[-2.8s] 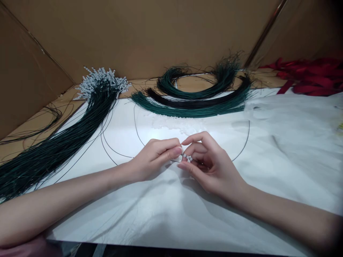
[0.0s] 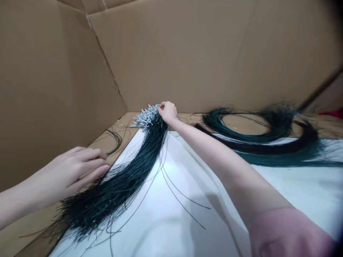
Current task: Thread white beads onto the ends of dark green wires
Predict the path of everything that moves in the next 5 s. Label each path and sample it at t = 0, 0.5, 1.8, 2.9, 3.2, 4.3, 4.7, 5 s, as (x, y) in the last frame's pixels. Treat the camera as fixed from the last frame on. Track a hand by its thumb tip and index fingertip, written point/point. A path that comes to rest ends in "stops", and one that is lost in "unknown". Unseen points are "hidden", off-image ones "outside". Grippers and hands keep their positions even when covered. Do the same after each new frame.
thin dark green wires: hidden hidden hidden outside (330, 149) outside outside (341, 179)
left hand: (105, 164)/(110, 169) (208, 162)/(201, 163) (252, 142)/(248, 143) (339, 136)/(329, 137) (337, 148)/(334, 143) (246, 141)/(242, 143) (289, 178)/(276, 179) (330, 204)/(303, 202)
right hand: (157, 108)/(160, 105) (228, 132)/(228, 132) (290, 196)/(272, 178) (308, 169)/(301, 150) (316, 150)/(294, 158) outside/(315, 171) outside/(310, 164) (327, 171)/(300, 174)

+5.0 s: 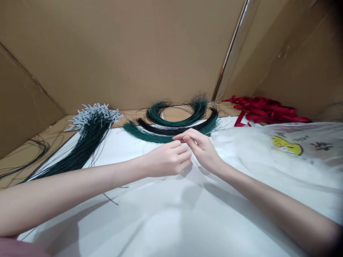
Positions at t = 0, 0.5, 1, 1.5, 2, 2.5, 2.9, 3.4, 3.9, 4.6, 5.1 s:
thin dark green wires: (190, 139) (183, 145) (175, 153) (178, 159) (174, 159) (171, 160) (173, 157) (180, 160) (178, 163) (178, 168) (178, 167)
left hand: (187, 157)/(181, 160) (176, 149)/(181, 155) (174, 157)/(170, 155) (178, 163)/(181, 160) (175, 160)/(173, 164) (169, 159)/(168, 165) (165, 152)/(165, 154) (169, 155)/(169, 158) (171, 162)/(171, 162) (176, 168)/(176, 170) (176, 167)/(177, 169)
right hand: (182, 136)/(176, 142) (179, 142)/(187, 157) (177, 146)/(183, 162) (174, 159)/(178, 173) (173, 161)/(173, 172) (174, 165)/(174, 171) (177, 162)/(176, 169) (183, 162)/(184, 172) (181, 165)/(182, 175) (179, 169)/(180, 180) (181, 168)/(181, 179)

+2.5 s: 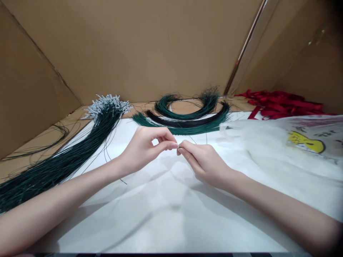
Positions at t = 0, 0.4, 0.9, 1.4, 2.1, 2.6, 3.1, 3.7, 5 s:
thin dark green wires: (178, 146) (180, 144) (186, 148) (185, 151) (184, 155) stops
left hand: (176, 144)/(175, 150) (173, 139)/(173, 142) (176, 145)/(176, 148) (177, 150)/(178, 150) (182, 155)/(182, 157) (183, 154)/(183, 156) (185, 155)/(184, 157) (184, 153)/(184, 153) (186, 155)/(184, 159)
right hand: (181, 151)/(180, 157) (184, 149)/(182, 156) (189, 150)/(189, 160) (188, 153)/(187, 163) (186, 157)/(185, 167) (187, 156)/(187, 166) (187, 155)/(187, 165) (190, 156)/(188, 164) (191, 154)/(189, 159)

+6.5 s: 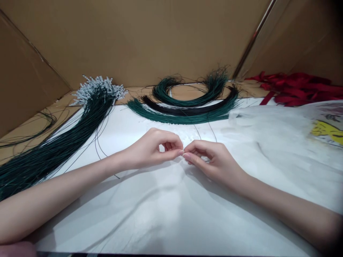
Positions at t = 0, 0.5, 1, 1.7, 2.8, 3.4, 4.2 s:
left hand: (181, 151)/(181, 156) (183, 154)/(178, 158) (181, 153)/(180, 153) (181, 156)/(182, 151) (182, 159)/(184, 152) (182, 160)/(185, 149) (183, 161)/(186, 148)
right hand: (185, 154)/(186, 160) (186, 156)/(187, 163) (187, 155)/(188, 162) (186, 157)/(187, 163) (187, 163)/(187, 168) stops

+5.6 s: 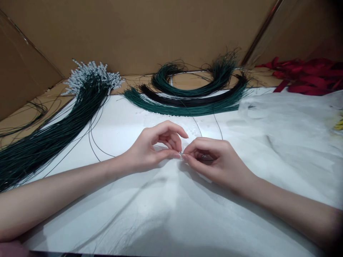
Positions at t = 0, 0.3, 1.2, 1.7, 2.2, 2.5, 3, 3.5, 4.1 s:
left hand: (184, 158)/(186, 139) (183, 156)/(186, 138) (182, 154)/(185, 137) (182, 155)/(186, 138) (183, 153)/(186, 142) (183, 157)/(187, 141) (183, 153)/(185, 140) (180, 151)/(183, 141) (180, 152)/(180, 140)
right hand: (186, 157)/(186, 164) (186, 156)/(186, 163) (187, 157)/(186, 163) (188, 155)/(186, 163) (186, 153)/(186, 155) (187, 151)/(190, 152) (186, 152)/(191, 154) (184, 155)/(186, 152) (192, 155)/(190, 157)

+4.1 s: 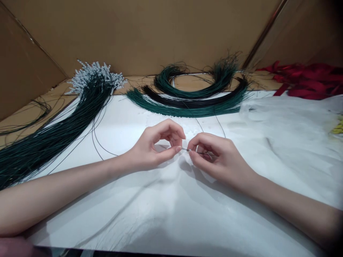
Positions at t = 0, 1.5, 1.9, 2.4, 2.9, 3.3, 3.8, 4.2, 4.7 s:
small white bead: hidden hidden hidden (181, 140) (182, 146) (181, 147) stops
left hand: (183, 151)/(183, 140) (180, 139)/(181, 133) (179, 134)/(180, 136) (181, 137)/(180, 139) (182, 150)/(182, 140) (181, 152)/(182, 141) (181, 152)/(182, 141) (183, 154)/(183, 142) (182, 156)/(184, 142)
right hand: (194, 155)/(193, 157) (190, 147)/(192, 154) (191, 149)/(192, 156) (189, 147)/(192, 155) (190, 149)/(192, 156) (189, 151)/(192, 158) stops

